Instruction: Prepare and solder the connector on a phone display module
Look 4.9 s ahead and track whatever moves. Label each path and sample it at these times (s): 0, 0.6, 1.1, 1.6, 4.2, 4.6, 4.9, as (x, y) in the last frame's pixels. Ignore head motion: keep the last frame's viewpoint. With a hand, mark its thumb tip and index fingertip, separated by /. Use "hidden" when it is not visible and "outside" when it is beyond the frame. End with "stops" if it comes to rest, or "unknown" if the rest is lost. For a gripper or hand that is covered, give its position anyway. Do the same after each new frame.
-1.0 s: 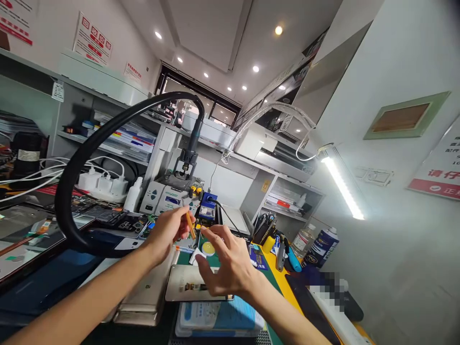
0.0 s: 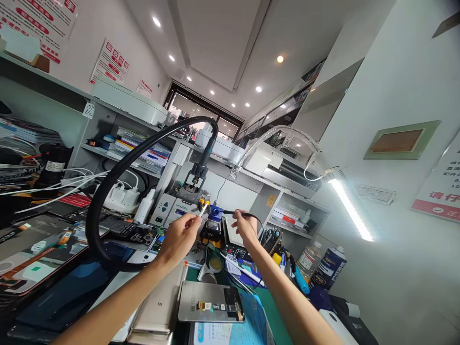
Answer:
gold-handled craft knife: (201, 214) (205, 226) (213, 235) (207, 229) (228, 272) stops
gray soldering iron: hidden (267, 250) (261, 259) (259, 274) (265, 280) stops
left hand: (204, 217)/(201, 227) (212, 230)/(207, 230) (213, 240)/(213, 237) (209, 234)/(217, 233) (239, 284)/(235, 294) (237, 285)/(234, 298) (235, 285)/(232, 298)

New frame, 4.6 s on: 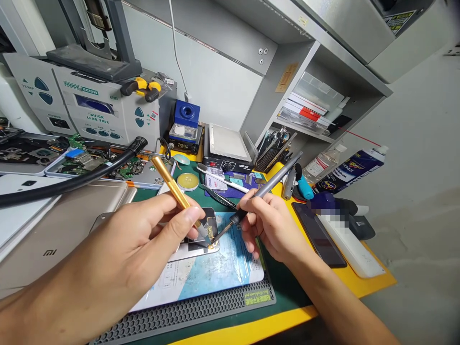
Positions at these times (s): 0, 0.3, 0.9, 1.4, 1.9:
left hand: (197, 219)/(194, 235) (194, 218)/(192, 233) (197, 216)/(195, 235) (199, 216)/(196, 227) (212, 206)/(195, 228)

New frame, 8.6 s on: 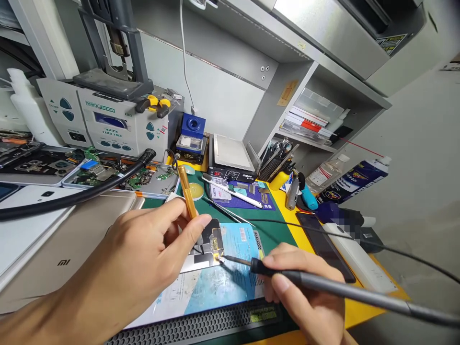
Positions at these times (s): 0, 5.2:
gray soldering iron: (305, 280) (287, 300)
right hand: (273, 275)/(264, 265) (266, 292)/(255, 283)

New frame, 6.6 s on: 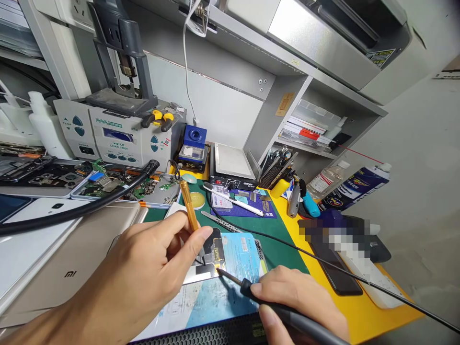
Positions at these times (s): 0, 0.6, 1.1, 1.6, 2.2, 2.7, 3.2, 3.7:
gray soldering iron: (286, 312) (287, 314) (295, 310) (300, 274) (299, 280) (300, 284) stops
right hand: (265, 307)/(256, 296) (266, 308)/(256, 297) (272, 300)/(265, 290) (264, 262)/(261, 262) (259, 268)/(258, 272) stops

